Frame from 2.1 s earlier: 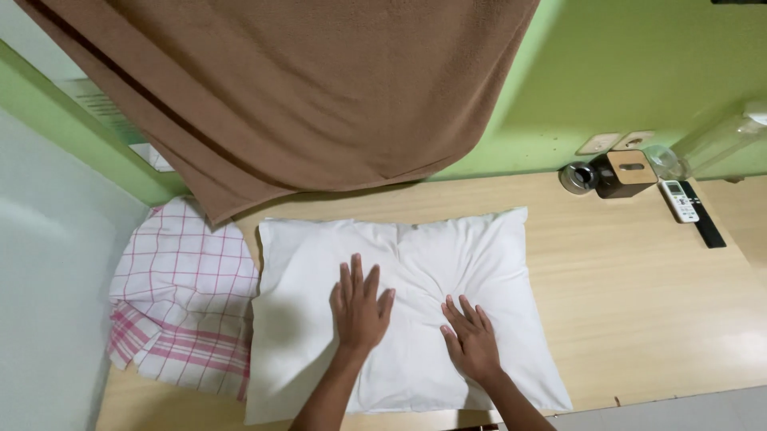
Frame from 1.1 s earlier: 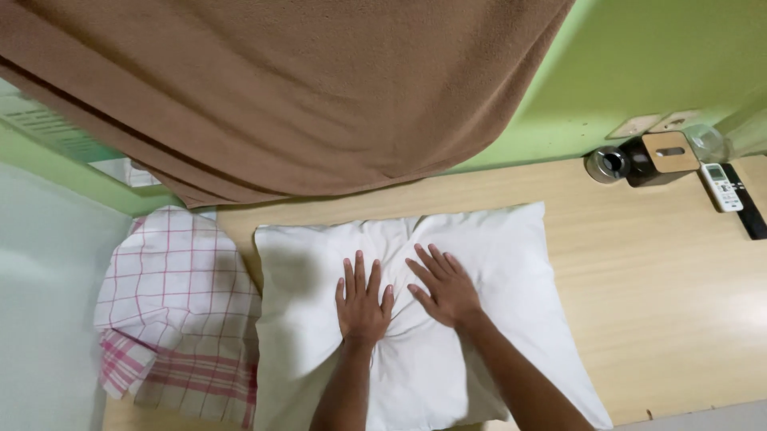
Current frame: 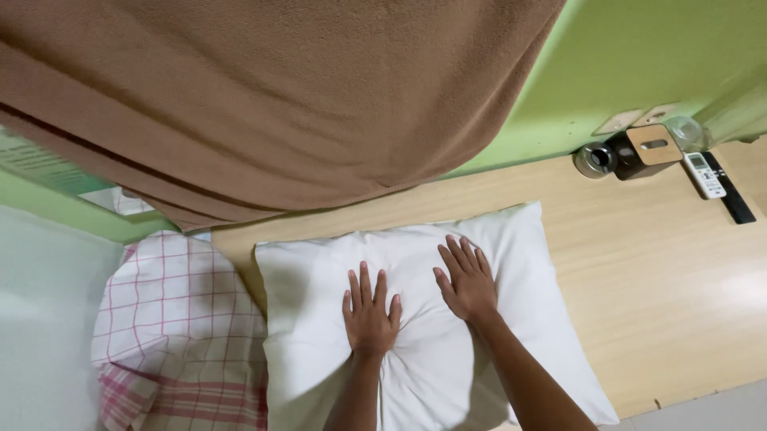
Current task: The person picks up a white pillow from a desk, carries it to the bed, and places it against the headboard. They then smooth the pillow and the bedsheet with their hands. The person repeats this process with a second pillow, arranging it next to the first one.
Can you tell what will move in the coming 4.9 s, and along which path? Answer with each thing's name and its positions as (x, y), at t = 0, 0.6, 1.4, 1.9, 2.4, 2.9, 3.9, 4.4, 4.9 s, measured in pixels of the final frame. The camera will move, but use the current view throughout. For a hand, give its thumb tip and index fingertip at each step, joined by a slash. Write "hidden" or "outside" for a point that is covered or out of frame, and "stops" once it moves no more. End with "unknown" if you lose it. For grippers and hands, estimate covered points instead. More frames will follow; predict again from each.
left hand: (397, 298)/(381, 271) (399, 299)/(382, 271) (401, 292)/(382, 269) (343, 290)/(330, 266) (408, 321)/(391, 290) (387, 309)/(378, 282) (391, 311)/(378, 284) (395, 318)/(380, 291) (395, 326)/(383, 297)
right hand: (438, 270)/(442, 246) (435, 268)/(440, 244) (436, 267)/(438, 242) (434, 267)/(435, 243) (408, 323)/(409, 283) (438, 284)/(441, 251) (434, 287)/(440, 254) (402, 309)/(400, 245) (400, 308)/(401, 266)

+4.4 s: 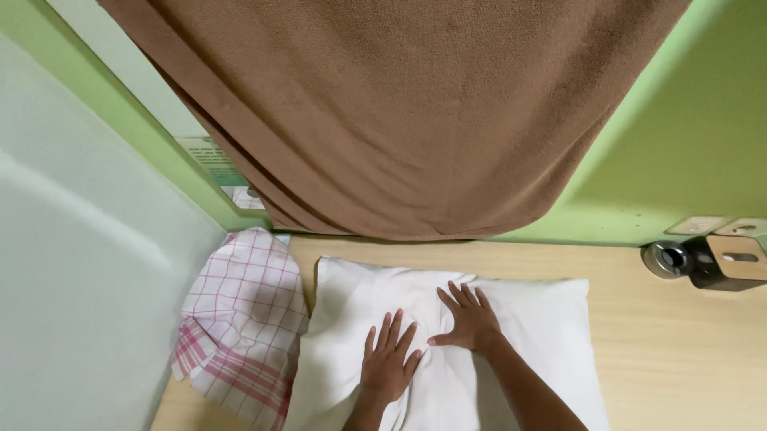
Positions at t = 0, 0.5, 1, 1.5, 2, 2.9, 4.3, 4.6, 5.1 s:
white pillow: (446, 365) (439, 376) (435, 384) (441, 378) (440, 380) (448, 331) (443, 338) (443, 337) (454, 339)
left hand: (419, 352)/(413, 325) (418, 361)/(414, 330) (425, 333)/(415, 316) (439, 328)/(423, 284) (435, 337)/(425, 297) (440, 280)/(442, 259) (427, 332)/(425, 297) (429, 357)/(423, 297) (438, 356)/(447, 297)
right hand: (429, 347)/(441, 288) (427, 346)/(438, 308) (425, 357)/(442, 314) (426, 359)/(449, 309) (435, 355)/(454, 309) (472, 289)/(464, 263) (448, 299)/(455, 268) (447, 347)/(469, 291) (452, 376)/(457, 309)

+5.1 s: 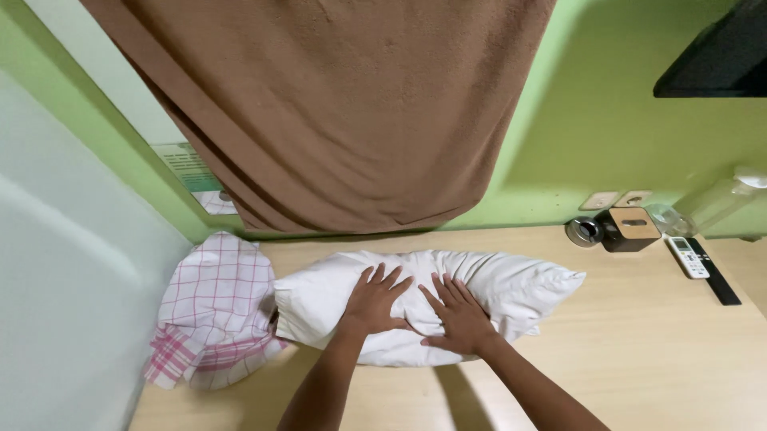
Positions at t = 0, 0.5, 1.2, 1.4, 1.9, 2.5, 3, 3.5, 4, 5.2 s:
white pillow: (419, 305) (419, 299) (419, 298) (418, 299) (418, 294) (418, 290) (416, 284) (423, 284) (417, 290) (455, 340)
left hand: (408, 330)/(411, 277) (411, 317)/(417, 286) (425, 328)/(415, 286) (416, 323)/(410, 285) (405, 304)/(420, 285) (420, 323)/(412, 271) (410, 307)/(414, 249) (423, 305)/(416, 266) (409, 319)/(409, 273) (434, 345)/(454, 325)
right hand: (422, 343)/(421, 284) (427, 306)/(419, 276) (423, 293)/(417, 272) (421, 298)/(413, 275) (423, 304)/(416, 282) (430, 289)/(417, 262) (412, 311)/(423, 260) (419, 308)/(420, 250) (421, 313)/(418, 266) (487, 360)/(471, 325)

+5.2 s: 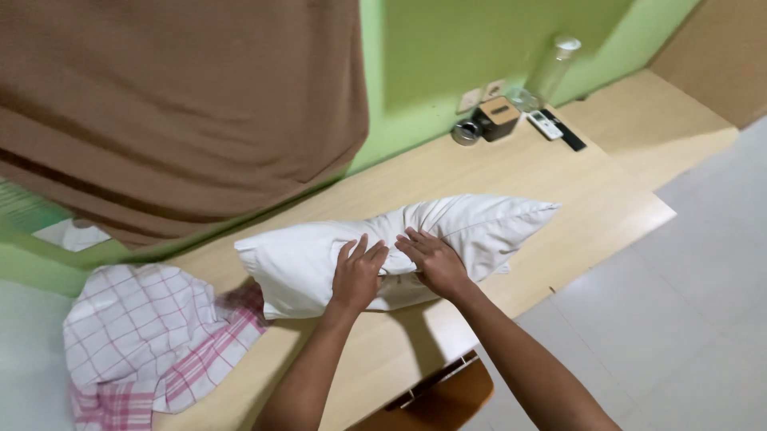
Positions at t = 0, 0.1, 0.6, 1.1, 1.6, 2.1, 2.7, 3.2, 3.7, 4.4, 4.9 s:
white pillow: (391, 261) (412, 268) (569, 358) outside outside outside outside hidden hidden hidden hidden
left hand: (375, 274)/(385, 249) (394, 273)/(408, 254) (581, 352)/(607, 351) outside outside unknown
right hand: (423, 266)/(399, 243) (445, 271)/(424, 249) (643, 400)/(635, 355) outside outside unknown

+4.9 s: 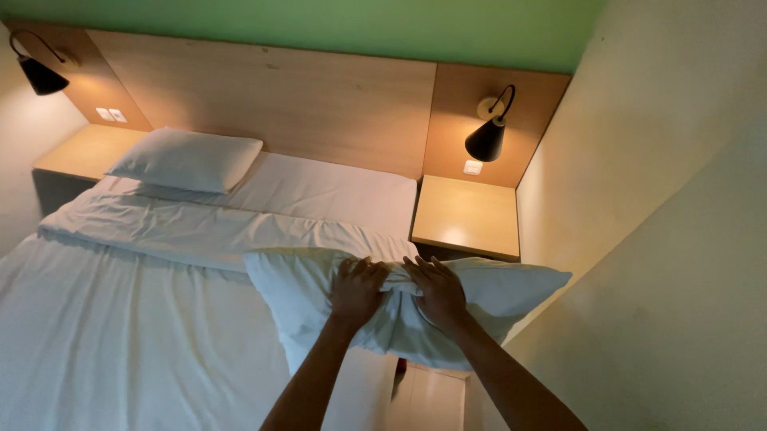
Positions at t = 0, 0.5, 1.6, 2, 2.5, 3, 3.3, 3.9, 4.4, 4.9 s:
white pillow: (399, 309) (398, 264) (347, 210) (344, 199) stops
left hand: (384, 289)/(386, 268) (383, 234)/(387, 214) (332, 160)/(332, 149) (329, 171)/(317, 162) (326, 180)/(311, 171) (316, 203)/(300, 196) (310, 212)/(294, 205) (309, 203)/(293, 201) (308, 200)/(293, 202) (282, 196)/(276, 198)
right hand: (417, 293)/(403, 260) (412, 233)/(401, 204) (355, 173)/(346, 152) (354, 170)/(348, 167) (353, 173)/(345, 163) (362, 184)/(353, 172) (363, 188)/(354, 174) (355, 182)/(346, 170) (324, 179)/(317, 171) (315, 191)/(306, 179)

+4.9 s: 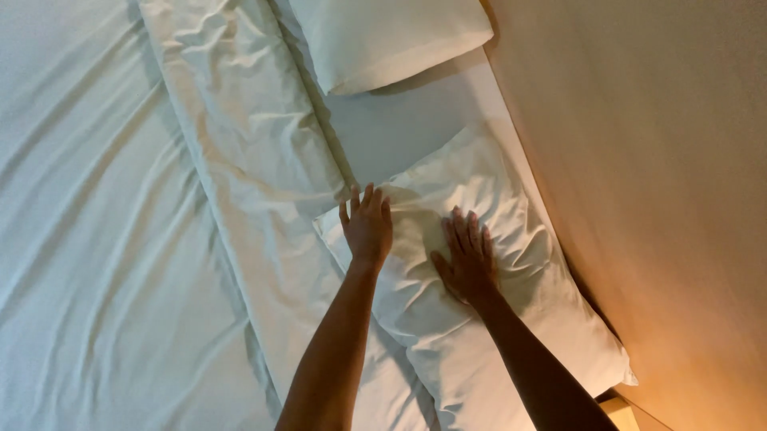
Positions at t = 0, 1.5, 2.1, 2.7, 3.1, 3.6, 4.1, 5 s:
left hand: (386, 202)/(379, 191) (424, 201)/(411, 181) (420, 228)/(409, 200) (417, 228)/(406, 206) (415, 229)/(406, 206) (414, 229)/(404, 205) (412, 228)/(403, 203) (413, 225)/(402, 197)
right hand: (433, 256)/(448, 218) (452, 244)/(465, 209) (436, 208)/(441, 170) (433, 201)/(438, 168) (432, 197)/(438, 165) (430, 200)/(442, 165) (463, 177)/(472, 153) (452, 285)/(468, 246)

